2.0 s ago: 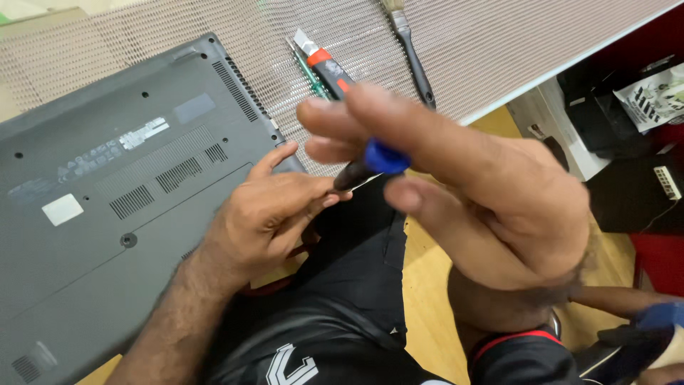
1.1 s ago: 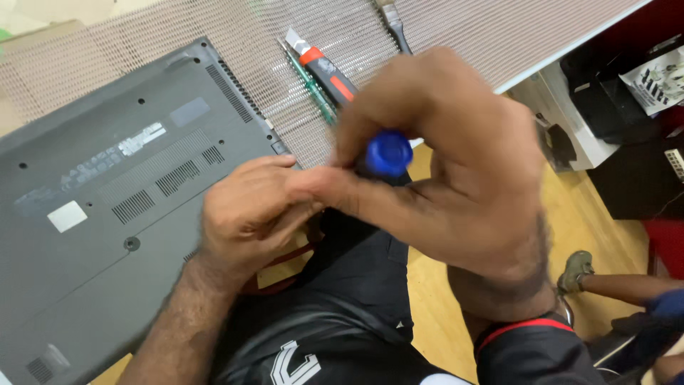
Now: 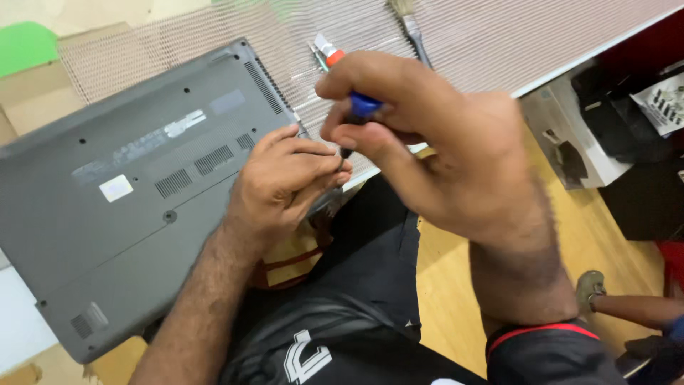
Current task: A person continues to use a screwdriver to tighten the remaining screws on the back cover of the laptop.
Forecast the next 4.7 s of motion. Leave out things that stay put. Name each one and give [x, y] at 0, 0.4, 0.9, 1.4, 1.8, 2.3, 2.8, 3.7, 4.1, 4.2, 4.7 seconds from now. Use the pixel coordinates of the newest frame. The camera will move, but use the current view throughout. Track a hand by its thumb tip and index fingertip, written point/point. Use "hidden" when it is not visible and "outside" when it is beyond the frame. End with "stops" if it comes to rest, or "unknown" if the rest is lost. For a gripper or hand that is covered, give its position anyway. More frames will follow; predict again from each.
black screwdriver with blue cap: [347, 150] [526, 204] [420, 211] [422, 225] [410, 284] [370, 265] [368, 266] [445, 228] [413, 214] [409, 214] [402, 212]
tiny metal screw: hidden hidden hidden hidden hidden [241, 304] [225, 297] [303, 239] [282, 223] [280, 223] [273, 226]
left hand: [339, 180]/[340, 176] [284, 262]/[272, 204] [315, 274]/[312, 248] [321, 290]/[313, 262] [288, 312]/[282, 307] [210, 315]/[213, 299] [221, 303]/[225, 291] [284, 292]/[279, 285] [273, 257]/[271, 257] stops
right hand: [340, 125]/[330, 79] [539, 217]/[586, 157] [489, 197]/[487, 156] [441, 223]/[426, 215] [426, 285]/[416, 276] [397, 265]/[384, 257] [395, 267]/[386, 257] [465, 234]/[461, 218] [413, 217]/[418, 203] [406, 217]/[413, 204] [387, 213]/[398, 203]

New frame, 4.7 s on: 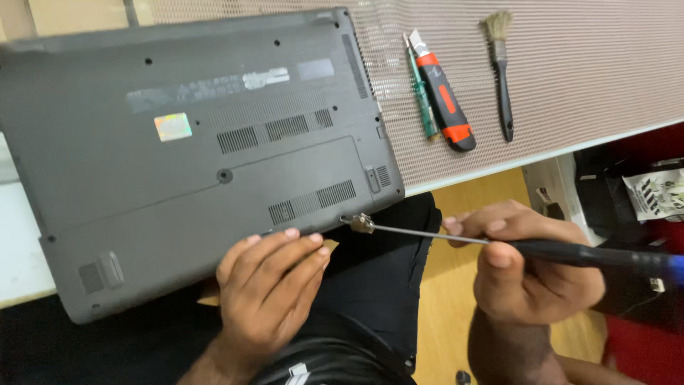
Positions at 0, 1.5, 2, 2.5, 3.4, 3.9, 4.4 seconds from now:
black screwdriver with blue cap: [508, 245] [516, 248] [499, 272] [490, 283] [489, 299] [471, 325] [437, 303]
tiny metal screw: [343, 220] [361, 266] [339, 285] [329, 296] [309, 319] [285, 314] [261, 309]
left hand: [324, 254]/[325, 255] [353, 275]/[360, 252] [339, 288]/[346, 282] [295, 306]/[298, 299] [309, 319]/[305, 317] [299, 318]/[293, 323] [246, 348]/[215, 328]
right hand: [497, 243]/[496, 233] [557, 250]/[530, 239] [550, 274]/[523, 259] [534, 287]/[513, 273] [528, 304]/[508, 289] [477, 340]/[477, 307] [472, 322]/[467, 288]

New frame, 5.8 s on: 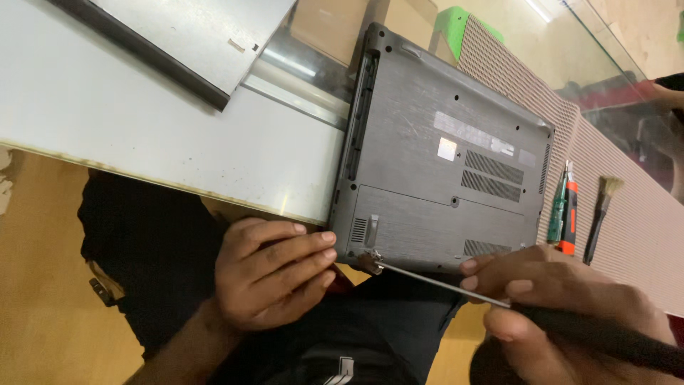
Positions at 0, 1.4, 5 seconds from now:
black screwdriver with blue cap: [513, 307] [430, 236] [466, 281]
left hand: [334, 266]/[333, 256] [443, 318]/[468, 282] [393, 279]/[409, 269]
right hand: [495, 307]/[517, 288] [545, 202]/[564, 168] [607, 275]/outside

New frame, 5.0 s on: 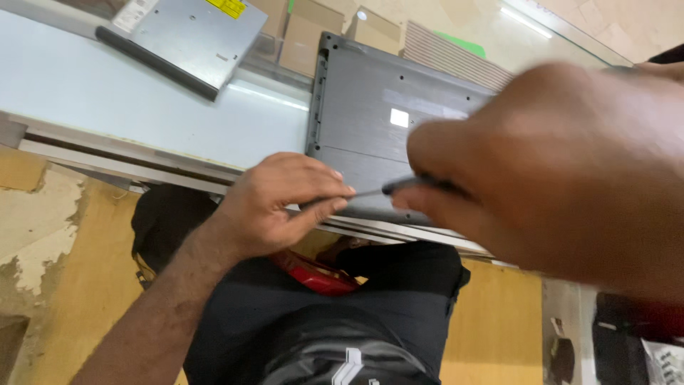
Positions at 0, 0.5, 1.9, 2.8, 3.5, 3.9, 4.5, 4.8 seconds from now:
black screwdriver with blue cap: [391, 189] [355, 200] [464, 285] [440, 282] [433, 273] [431, 274] [427, 272] [442, 266]
tiny metal screw: hidden hidden hidden [347, 247] [343, 237] [338, 236] [329, 219] [322, 208]
left hand: [343, 205]/[353, 194] [322, 221]/[326, 176] [373, 276]/[377, 249] [334, 240]/[342, 242] [335, 238]/[343, 235] [330, 237]/[338, 236] [321, 220]/[328, 215] [324, 219]/[331, 212]
right hand: [486, 155]/[581, 150] [451, 186]/[460, 205] [456, 299]/[470, 282] [442, 291]/[452, 276] [438, 283]/[447, 267] [436, 282]/[445, 267] [440, 286]/[446, 264] [490, 296]/[473, 276]

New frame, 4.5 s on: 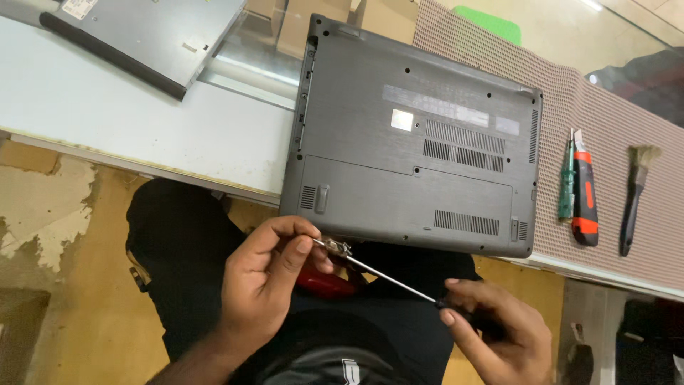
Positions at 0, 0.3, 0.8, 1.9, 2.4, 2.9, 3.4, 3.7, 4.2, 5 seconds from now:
black screwdriver with blue cap: [430, 299] [445, 304] [536, 255] [420, 105] [410, 128] [356, 116] [355, 81] [342, 93] [350, 102] [399, 105]
tiny metal screw: [315, 241] [305, 231] [355, 196] [278, 129] hidden hidden hidden hidden hidden hidden
left hand: [305, 243]/[316, 235] [305, 247]/[316, 235] [241, 189]/[242, 179] [291, 160]/[298, 145] [294, 162]/[303, 132] [329, 143]/[334, 133] [329, 158]/[339, 107] [334, 137]/[345, 118] [355, 168]/[345, 75] [378, 136]/[376, 104]
right hand: [443, 317]/[452, 292] [499, 349]/[480, 323] [588, 295]/[595, 267] [454, 79]/[480, 81] [393, 109]/[428, 92] [341, 120]/[366, 26] [331, 87]/outside [396, 74]/outside [352, 55]/outside [376, 74]/outside

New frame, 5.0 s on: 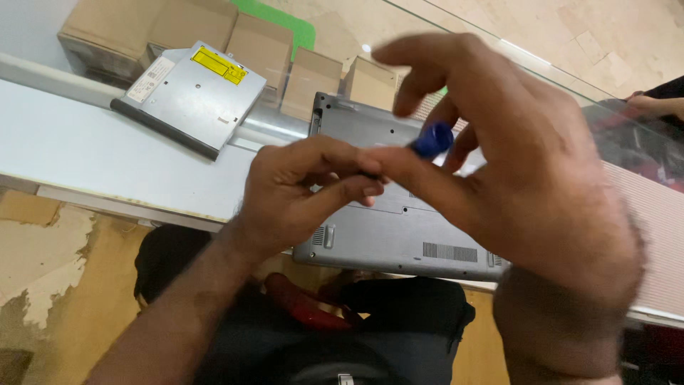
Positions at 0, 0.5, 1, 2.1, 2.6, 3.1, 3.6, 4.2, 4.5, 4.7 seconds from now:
black screwdriver with blue cap: [390, 168] [369, 174] [355, 173] [369, 183] [370, 195] [486, 299] [514, 328] [509, 334] [513, 329] [517, 326]
left hand: [375, 186]/[373, 165] [361, 190]/[377, 200] [351, 193]/[378, 188] [337, 207]/[345, 184] [280, 171]/[293, 165] [359, 271]/[362, 231] [432, 302]/[437, 279] [432, 301]/[435, 292] [440, 300]/[446, 289] [447, 295]/[451, 289]
right hand: [376, 151]/[396, 80] [366, 169]/[399, 140] [373, 181]/[353, 123] [424, 177]/[397, 177] [367, 204]/[402, 211] [510, 319]/[516, 307] [508, 341]/[525, 340] [508, 348]/[522, 345] [512, 347]/[526, 339] [515, 345]/[529, 337]

